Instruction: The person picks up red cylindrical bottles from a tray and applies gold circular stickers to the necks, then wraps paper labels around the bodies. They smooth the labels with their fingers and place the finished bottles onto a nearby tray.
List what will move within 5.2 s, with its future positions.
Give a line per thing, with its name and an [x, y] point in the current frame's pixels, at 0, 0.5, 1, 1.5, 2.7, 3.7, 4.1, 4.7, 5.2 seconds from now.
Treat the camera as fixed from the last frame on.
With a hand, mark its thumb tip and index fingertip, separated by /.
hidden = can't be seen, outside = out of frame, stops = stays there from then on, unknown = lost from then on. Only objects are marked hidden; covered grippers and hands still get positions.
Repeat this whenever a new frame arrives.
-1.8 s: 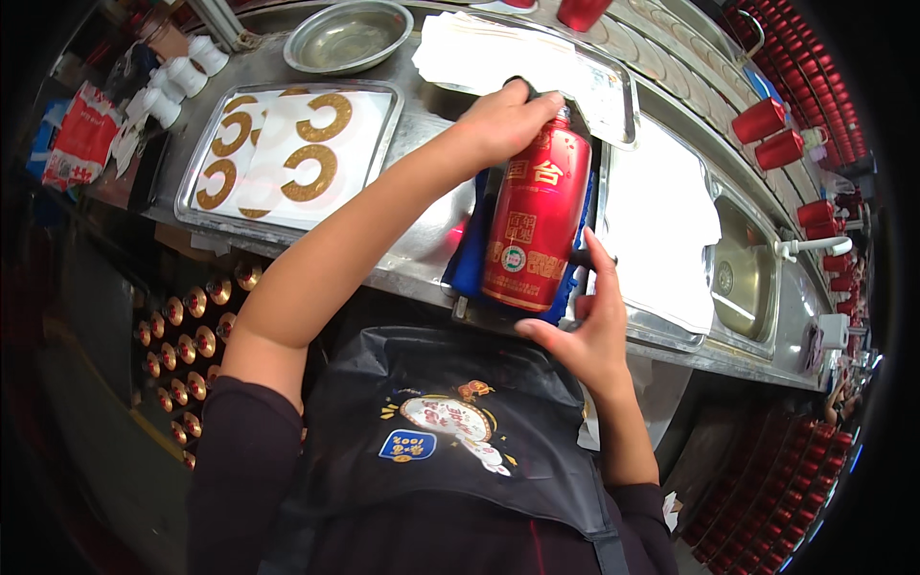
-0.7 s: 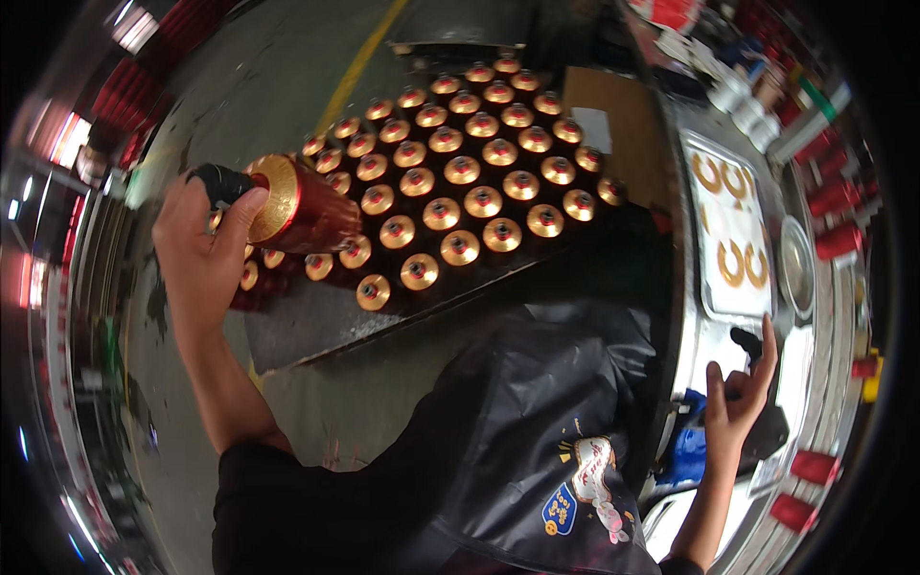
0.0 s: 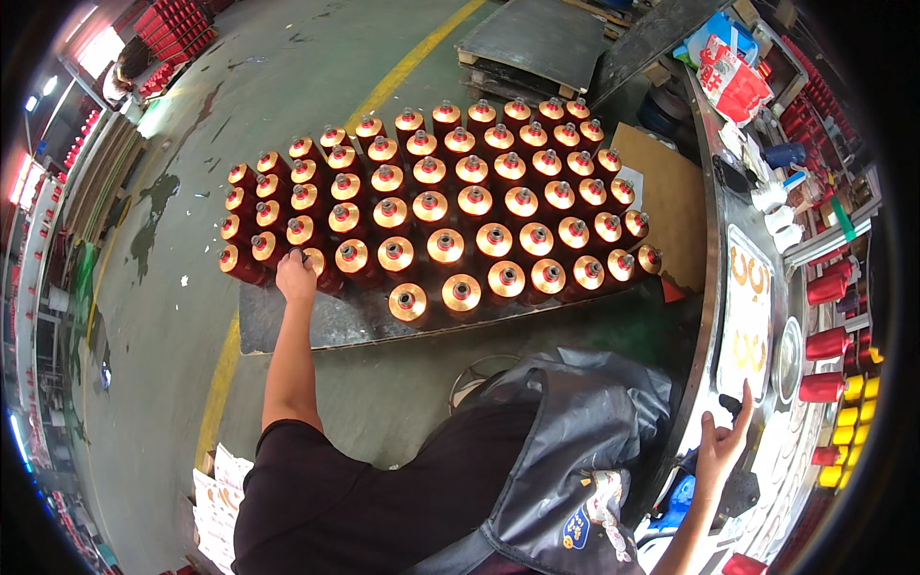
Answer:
plain red bottle: hidden hidden [851, 395] [829, 381] [778, 418] [748, 439] stops
gold C-shaped sticker: [756, 352] [756, 352] [756, 352] [756, 352] [756, 352] [756, 352] [762, 327] [757, 316] [755, 306]
left hand: [310, 261]/[301, 261] [305, 240]/[291, 248] [790, 369]/[801, 347] [853, 385]/[855, 353] [783, 431]/[786, 428] [734, 314]/[741, 282] [735, 310]/[747, 275] [740, 297]/[751, 277] [742, 293]/[751, 277]
right hand: [714, 418]/[749, 383] [691, 451]/[740, 419] [644, 559]/[680, 557] [628, 572]/outside [734, 475]/[756, 475] [721, 510]/[737, 508] [716, 517]/[732, 515] [716, 517]/[729, 517] [717, 510]/[730, 509]

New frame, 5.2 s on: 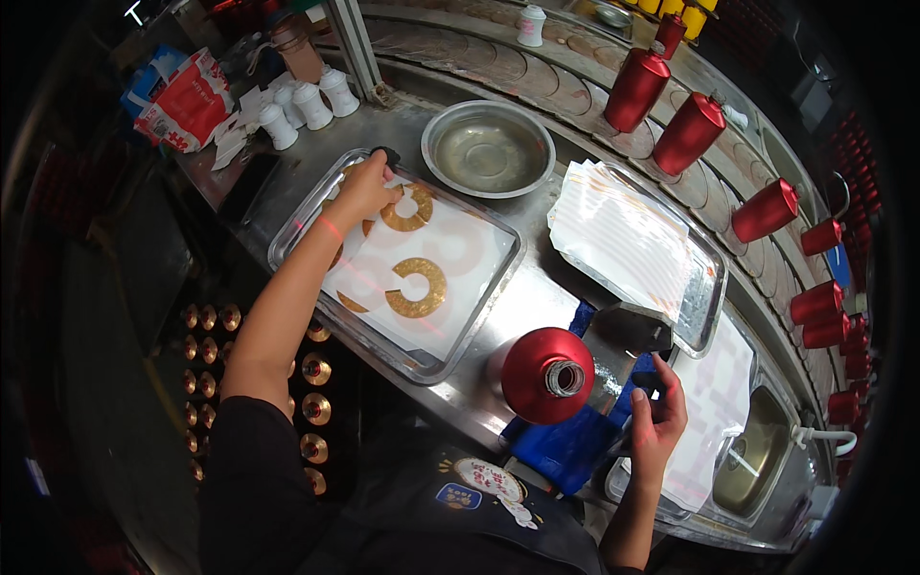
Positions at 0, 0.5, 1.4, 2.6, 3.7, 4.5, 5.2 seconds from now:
gold C-shaped sticker: [407, 207] [402, 199] [501, 521] [556, 419] [558, 413] [557, 408] [558, 396]
left hand: [399, 197]/[383, 176] [394, 184]/[380, 171] [462, 480]/[447, 405] [524, 401]/[536, 332] [530, 405]/[533, 324] [515, 438]/[527, 362] [537, 443]/[519, 415]
right hand: [636, 390]/[656, 355] [635, 389]/[654, 354] [516, 490]/[521, 454] [556, 429]/[637, 371] [569, 414]/[627, 354] [566, 410]/[632, 352] [582, 384]/[624, 327]

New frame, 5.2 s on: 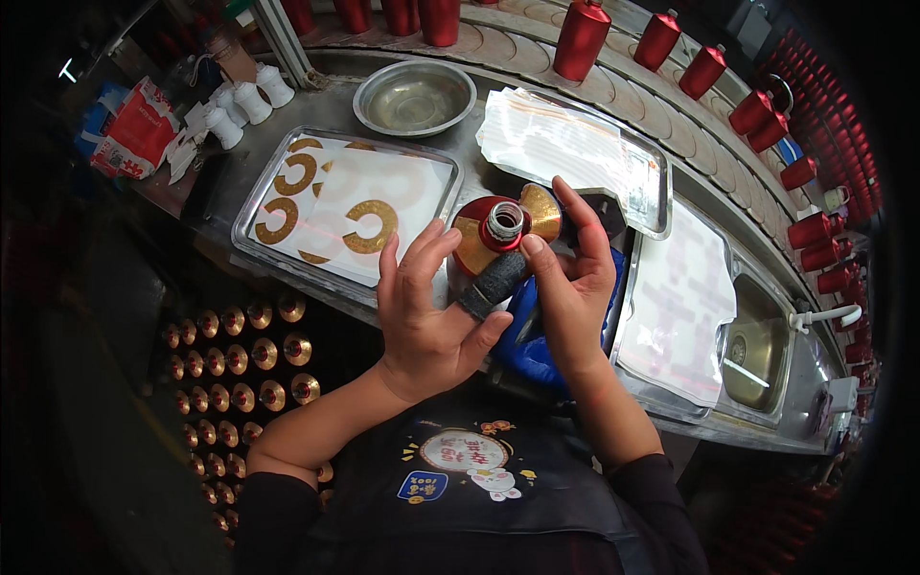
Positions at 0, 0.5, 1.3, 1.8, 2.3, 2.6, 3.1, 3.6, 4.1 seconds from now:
plain red bottle: [493, 241] [475, 239] [484, 253] [486, 251] [482, 254] [483, 251] stops
gold C-shaped sticker: [500, 241] [479, 237] [481, 264] [481, 260] [476, 263] [476, 260] stops
dark plastic scraper: hidden hidden hidden hidden hidden hidden [547, 306] [572, 237] [566, 257]
left hand: [504, 317]/[480, 296] [492, 277]/[457, 214] [480, 319]/[491, 211] [468, 265]/[481, 214] [475, 285]/[479, 215] [488, 288]/[484, 215] [476, 287]/[483, 220] [486, 289]/[472, 208] [490, 321]/[488, 205]
right hand: [529, 241]/[556, 183] [509, 230]/[526, 169] [530, 248]/[549, 185] [489, 283]/[515, 225] [502, 278]/[505, 237] [506, 267]/[504, 239] [526, 311]/[543, 275] [559, 228]/[572, 214] [550, 268]/[555, 242]

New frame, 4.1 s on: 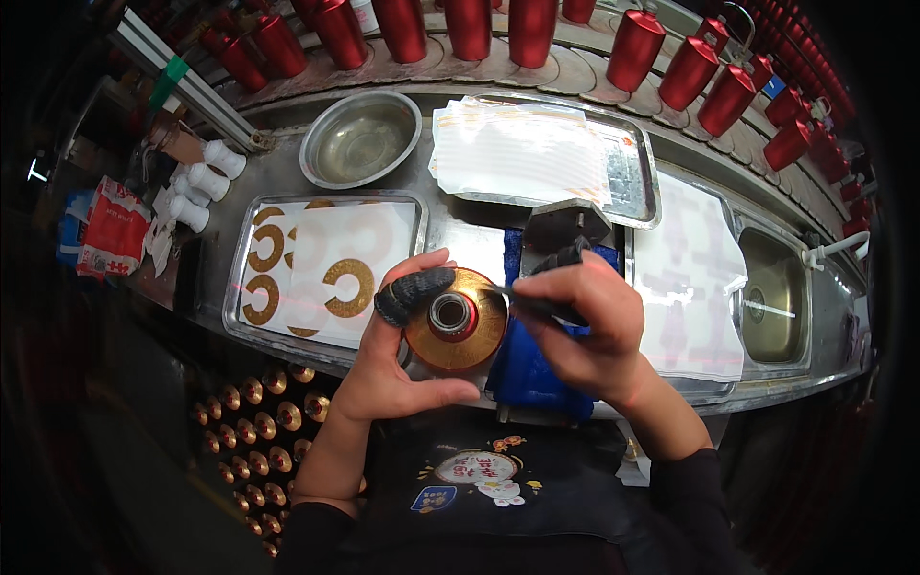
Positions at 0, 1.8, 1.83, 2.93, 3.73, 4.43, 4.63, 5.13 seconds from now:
plain red bottle: [456, 319] [490, 292] [490, 292] [466, 294] [464, 314] [478, 318] [465, 317] [454, 285]
gold C-shaped sticker: [456, 323] [490, 296] [490, 296] [464, 295] [463, 315] [475, 320] [465, 317] [451, 280]
dark plastic scraper: [543, 302] [514, 324] [515, 324] [492, 370] [526, 244] [446, 242] [453, 224] [491, 371]
left hand: [477, 381]/[447, 263] [515, 352]/[462, 260] [513, 346]/[457, 260] [513, 327]/[422, 271] [466, 389]/[446, 257] [487, 377]/[441, 269] [482, 374]/[438, 272] [477, 327]/[418, 268]
right hand: [530, 313]/[526, 291] [504, 351]/[486, 339] [504, 351]/[486, 338] [490, 386]/[468, 380] [506, 247]/[517, 222] [419, 254]/[414, 225] [436, 238]/[437, 214] [488, 386]/[475, 377]

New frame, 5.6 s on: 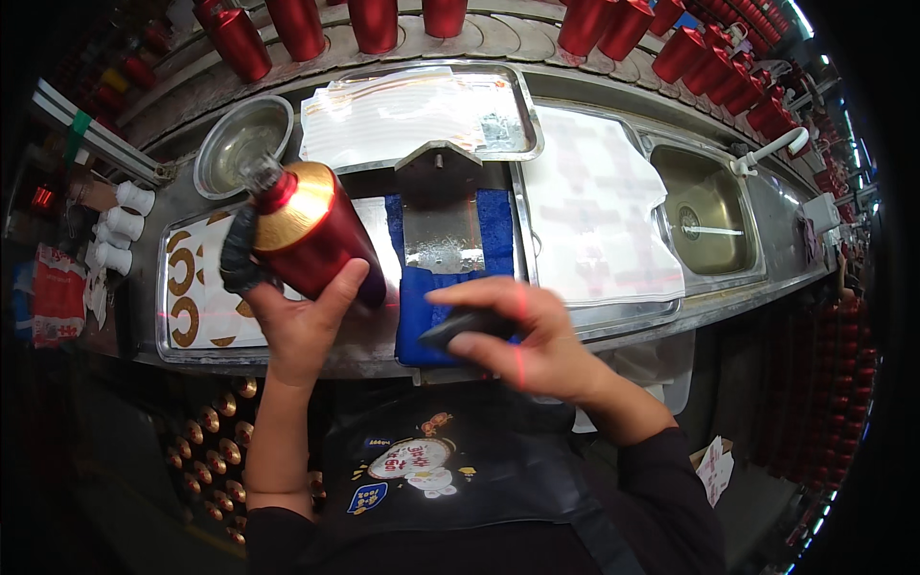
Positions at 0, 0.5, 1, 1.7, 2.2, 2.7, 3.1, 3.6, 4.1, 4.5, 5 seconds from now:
plain red bottle: [313, 234] [453, 280] [453, 290] [454, 275] stops
gold C-shaped sticker: [293, 206] [442, 194] [445, 206] [448, 197] [448, 197] [448, 197] [448, 197] [448, 197] [448, 197] hidden hidden
dark plastic scraper: [467, 331] hidden hidden [719, 255] [653, 275] [665, 371] [665, 415] [662, 383] [635, 253] [605, 306] [570, 360]
white translucent cover sheet: [595, 208] [595, 208] [599, 204] [645, 188] [621, 156] [749, 274] [701, 386] [635, 380] stops
thin gold strip decal: hidden hidden hidden hidden hidden hidden hidden [383, 86] [567, 144] [500, 367] [455, 352]
left hand: [358, 270]/[280, 219] [477, 250]/[424, 210] [480, 261]/[423, 245] [403, 272]/[352, 230] [336, 197]/[305, 192] [303, 107]/[281, 108] [279, 103]/[262, 104] [350, 65]/[322, 61] [573, 131]/[568, 57] [456, 373]/[434, 326] [411, 345]/[391, 342]
right hand: [465, 346]/[449, 326] [557, 299]/[559, 290] [557, 303]/[558, 300] [718, 220]/[715, 220] [645, 227]/[648, 218] [754, 342]/[767, 325] [686, 404]/[689, 408] [744, 307]/[759, 295] [568, 195]/[552, 167] [540, 361]/[541, 364] [490, 352]/[498, 357]

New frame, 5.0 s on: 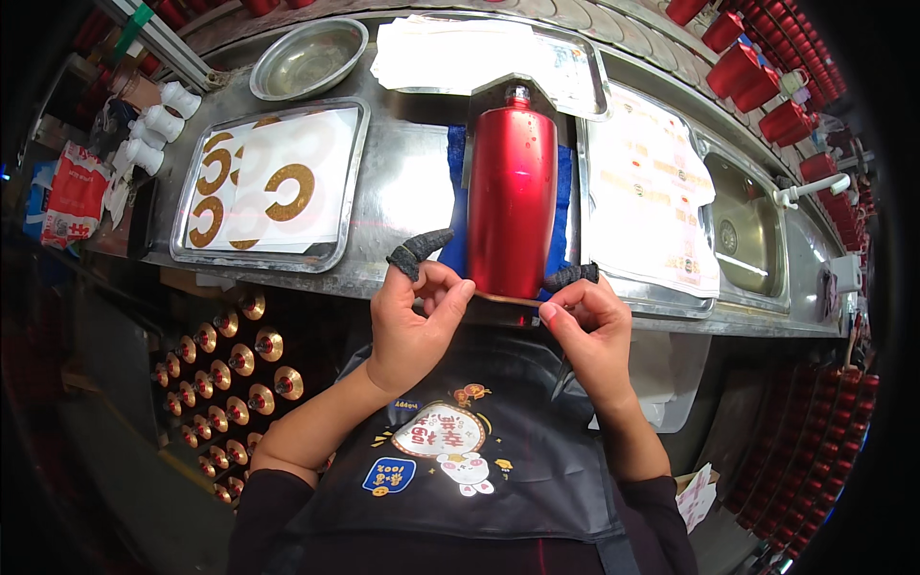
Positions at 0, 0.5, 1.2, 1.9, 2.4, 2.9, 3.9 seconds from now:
dark plastic scraper: [624, 327] [581, 367] [584, 370] [580, 369] [577, 369] [573, 369] [563, 361]
thin gold strip decal: [507, 299] [526, 300] [531, 300] [538, 300] [520, 301] [524, 300] [531, 297]
left hand: [463, 283]/[443, 276] [486, 298]/[473, 216] [492, 289]/[455, 204] [505, 294]/[460, 207] [465, 274]/[439, 204] [494, 290]/[456, 211] [479, 325]/[479, 304]
right hand: [543, 306]/[549, 313] [560, 297]/[563, 306] [572, 303]/[573, 314] unknown

